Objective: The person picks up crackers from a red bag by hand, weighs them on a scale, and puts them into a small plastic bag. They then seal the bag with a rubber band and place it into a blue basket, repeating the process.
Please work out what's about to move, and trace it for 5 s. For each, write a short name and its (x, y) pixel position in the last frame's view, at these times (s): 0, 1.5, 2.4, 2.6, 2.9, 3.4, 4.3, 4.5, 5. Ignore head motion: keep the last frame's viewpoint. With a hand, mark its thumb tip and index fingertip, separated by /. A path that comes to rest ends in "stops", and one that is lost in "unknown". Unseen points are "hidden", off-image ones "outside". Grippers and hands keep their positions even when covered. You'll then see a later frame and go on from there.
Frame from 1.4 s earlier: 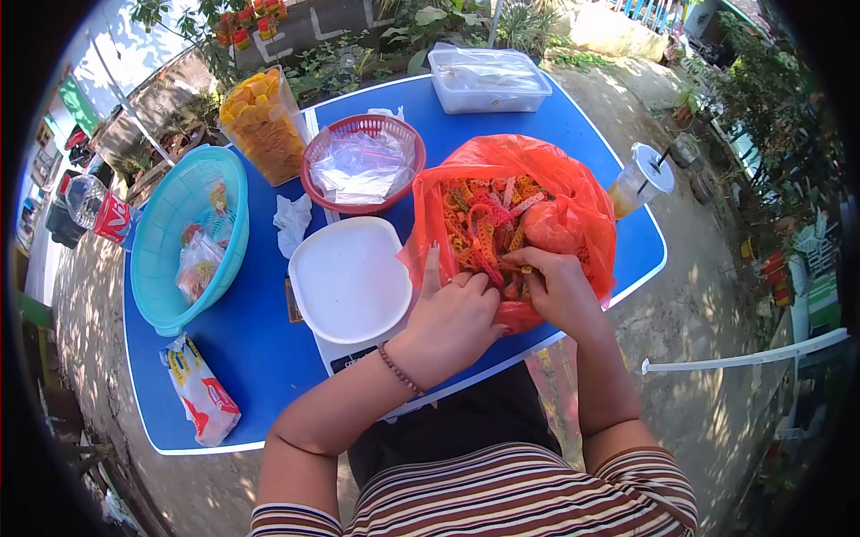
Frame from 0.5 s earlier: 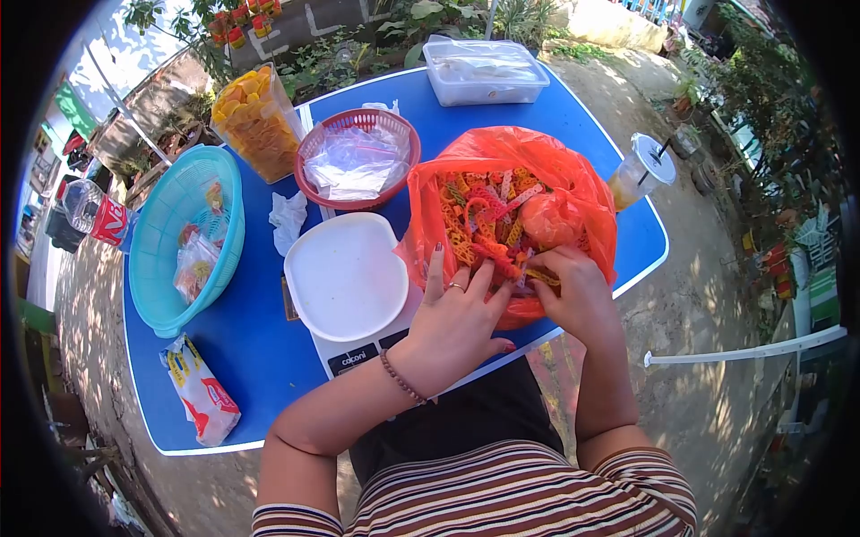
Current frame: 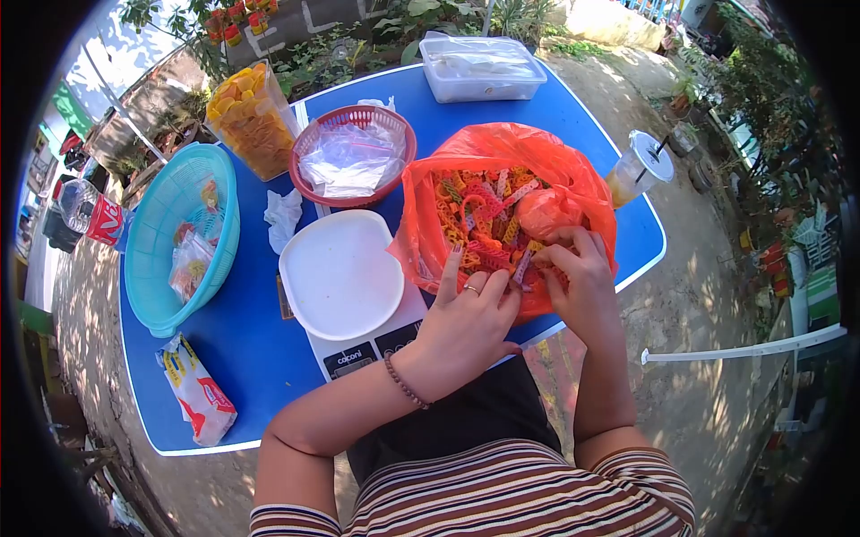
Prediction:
left hand: (513, 349)/(510, 294) (487, 356)/(470, 298) (494, 351)/(481, 294) (494, 338)/(478, 282) (498, 324)/(474, 271) (497, 329)/(475, 277) (498, 331)/(484, 284) (497, 328)/(484, 283) (484, 267)/(492, 245)
right hand: (551, 264)/(544, 251) (516, 278)/(497, 265) (517, 287)/(525, 274) (519, 283)/(527, 274) (546, 249)/(548, 241) (522, 256)/(516, 245) (524, 264)/(522, 260) (523, 267)/(519, 260) (519, 262)/(510, 253)

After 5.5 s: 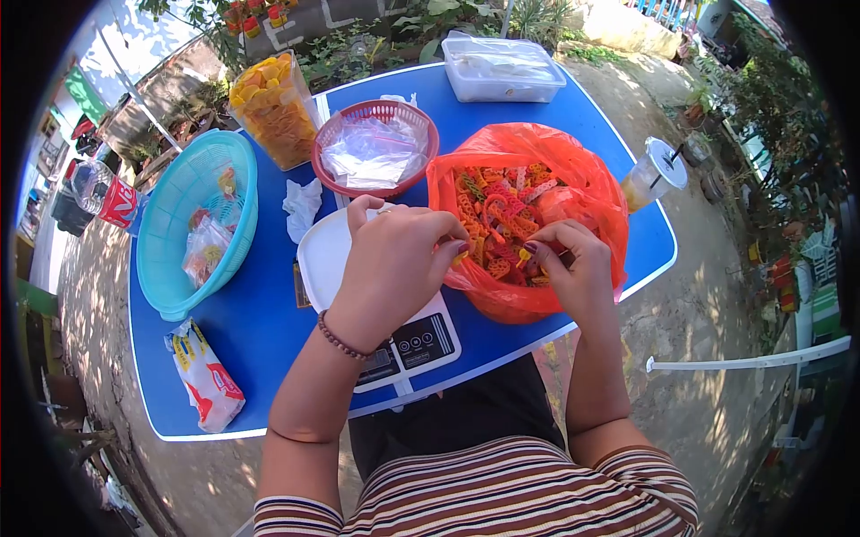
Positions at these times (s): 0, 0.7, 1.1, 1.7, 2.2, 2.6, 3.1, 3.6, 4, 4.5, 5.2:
small clear plastic bag: hidden hidden hidden hidden hidden hidden hidden hidden (342, 181) (333, 186) (321, 264)
yellow cracker: (451, 262) (347, 273) (344, 289) stops
red cracker: hidden hidden hidden hidden hidden hidden (385, 260) (344, 262) (346, 269) stops
left hand: (459, 245)/(454, 243) (340, 267)/(335, 259) (333, 251)/(336, 246) (480, 245)/(483, 228) (496, 278)/(499, 266) (485, 273)/(485, 259) (360, 267)/(350, 232) (327, 249)/(332, 237) (334, 178)/(334, 199) (327, 150)/(340, 146) (328, 262)/(313, 257)
right hand: (534, 248)/(533, 233) (383, 265)/(377, 263) (374, 266)/(356, 250) (523, 233)/(519, 219) (535, 249)/(526, 238) (530, 249)/(532, 241) (400, 268)/(398, 259) (354, 258)/(350, 251) (376, 209)/(365, 172) (360, 238)/(329, 208) (354, 258)/(333, 259)

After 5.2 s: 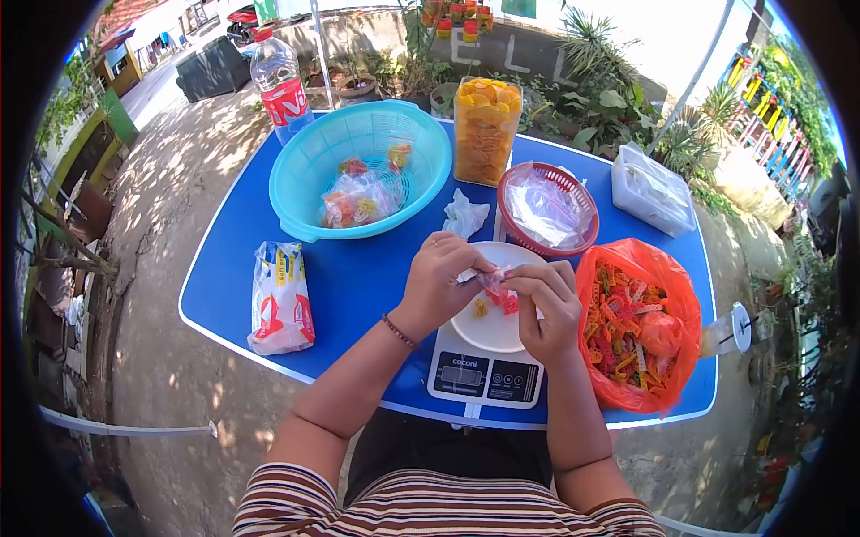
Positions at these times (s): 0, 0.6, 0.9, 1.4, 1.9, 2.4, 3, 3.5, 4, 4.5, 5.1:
small clear plastic bag: (490, 279) (501, 284) (501, 284) (501, 293) (501, 281) (470, 253) (486, 270) (471, 261) (471, 255) (493, 269) (462, 237)
red cracker: (491, 282) (491, 282) (491, 282) (491, 282) (491, 282) (491, 282) (491, 282) (491, 282) (495, 284) (505, 268) (458, 241)
red cracker: (496, 295) hidden hidden hidden hidden (503, 290) (514, 272) (462, 266) (464, 263) (461, 258) (458, 252)
left hand: (488, 280)/(485, 269) (503, 313)/(506, 281) (506, 309)/(503, 272) (511, 314)/(512, 274) (494, 298)/(505, 262) (490, 265)/(476, 225) (503, 288)/(499, 251) (495, 276)/(481, 233) (495, 277)/(481, 228) (500, 280)/(498, 245) (487, 258)/(462, 212)
right hand: (523, 290)/(512, 282) (513, 296)/(501, 283) (516, 294)/(509, 287) (509, 293)/(506, 283) (504, 292)/(511, 277) (506, 301)/(507, 280) (516, 277)/(526, 269) (517, 276)/(516, 267) (501, 292)/(503, 272) (517, 274)/(521, 265) (488, 312)/(486, 296)

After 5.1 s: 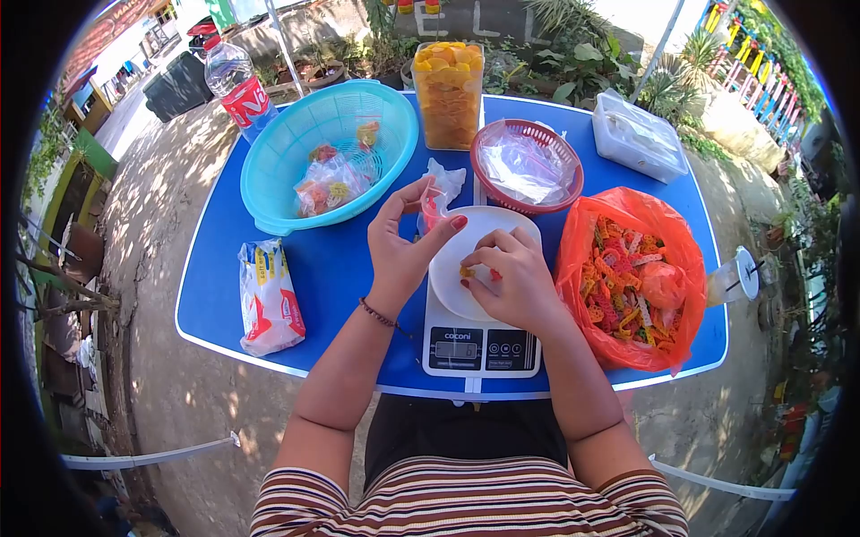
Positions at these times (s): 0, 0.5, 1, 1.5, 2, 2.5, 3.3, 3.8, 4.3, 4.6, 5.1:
small clear plastic bag: (434, 205) (461, 230) (472, 239) (478, 233) (483, 239) (452, 228) (477, 240) (466, 239) (471, 249) stops
yellow cracker: (466, 271) (505, 228) (469, 240) (484, 240) (481, 235) hidden hidden hidden hidden hidden (473, 257)
red cracker: (496, 274) (496, 274) (496, 274) (496, 274) (496, 274) (505, 256) (485, 231) (466, 232) hidden hidden hidden
red cracker: (431, 211) (458, 235) (464, 236) (470, 237) (474, 251) (451, 244) hidden hidden (468, 263) stops
red cracker: (430, 222) (454, 243) (458, 242) (462, 242) (467, 263) (445, 253) hidden hidden (461, 272) stops
left hand: (463, 223)/(432, 180) (483, 250)/(469, 205) (479, 250)/(479, 213) (480, 249)/(474, 204) (471, 232)/(473, 232) (451, 214)/(456, 209) (483, 245)/(476, 227) (470, 239)/(472, 221) (465, 229)/(484, 236) (461, 225)/(481, 231) (455, 221)/(466, 218)
right hand: (474, 281)/(469, 264) (505, 238)/(519, 230) (483, 254)/(486, 240) (497, 239)/(497, 230) (507, 243)/(510, 225) (506, 257)/(502, 239) (503, 239)/(505, 228) (487, 259)/(488, 234) (481, 262)/(479, 243) (484, 261)/(480, 243) (497, 243)/(502, 237)

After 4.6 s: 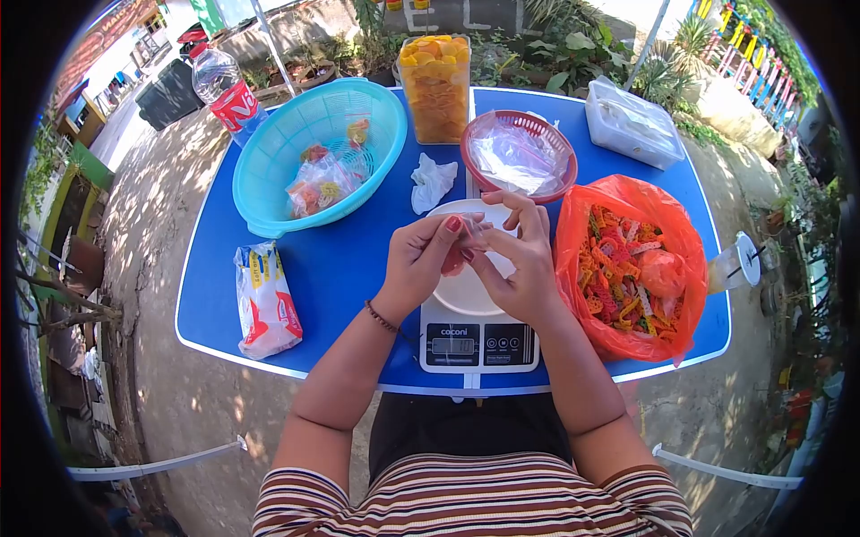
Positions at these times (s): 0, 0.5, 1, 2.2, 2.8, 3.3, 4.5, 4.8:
small clear plastic bag: (464, 242) (464, 238) (465, 249) (467, 251) (470, 205) (329, 174) (339, 187) (339, 187)
yellow cracker: hidden (464, 251) (462, 258) (468, 256) (469, 218) (333, 185) hidden hidden
red cracker: (453, 256) (452, 255) (453, 262) (459, 260) (460, 197) (327, 166) hidden hidden
red cracker: (449, 266) (449, 263) (452, 268) (455, 266) (455, 210) (320, 178) hidden hidden
left hand: (451, 219)/(473, 224) (445, 216)/(457, 212) (454, 224)/(451, 225) (462, 234)/(458, 233) (446, 211)/(418, 177) (311, 182)/(302, 164) (589, 362)/(587, 342) (598, 309)/(594, 305)
right hand: (477, 256)/(471, 237) (489, 236)/(494, 231) (487, 244)/(493, 240) (483, 238)/(497, 241) (501, 222)/(506, 201) (368, 208)/(360, 177) (646, 337)/(643, 317) (628, 312)/(621, 287)

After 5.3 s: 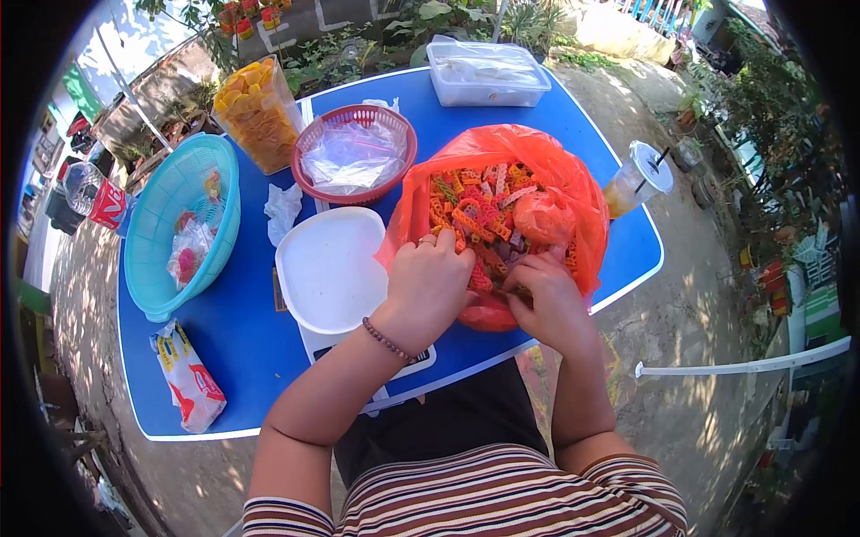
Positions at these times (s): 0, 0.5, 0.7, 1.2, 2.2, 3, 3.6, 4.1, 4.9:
left hand: (467, 299)/(463, 258) (464, 284)/(462, 275) (453, 281)/(448, 277) (446, 289)/(466, 241) (440, 263)/(454, 242) (440, 259)/(450, 247) (442, 257)/(445, 244) (480, 285)/(483, 275) (487, 299)/(467, 300)
right hand: (518, 293)/(513, 286) (526, 277)/(520, 268) (499, 295)/(484, 286) (498, 292)/(492, 253) (481, 270)/(466, 249) (491, 259)/(478, 226) (514, 294)/(499, 284) (516, 318)/(522, 299) (514, 317)/(524, 297)

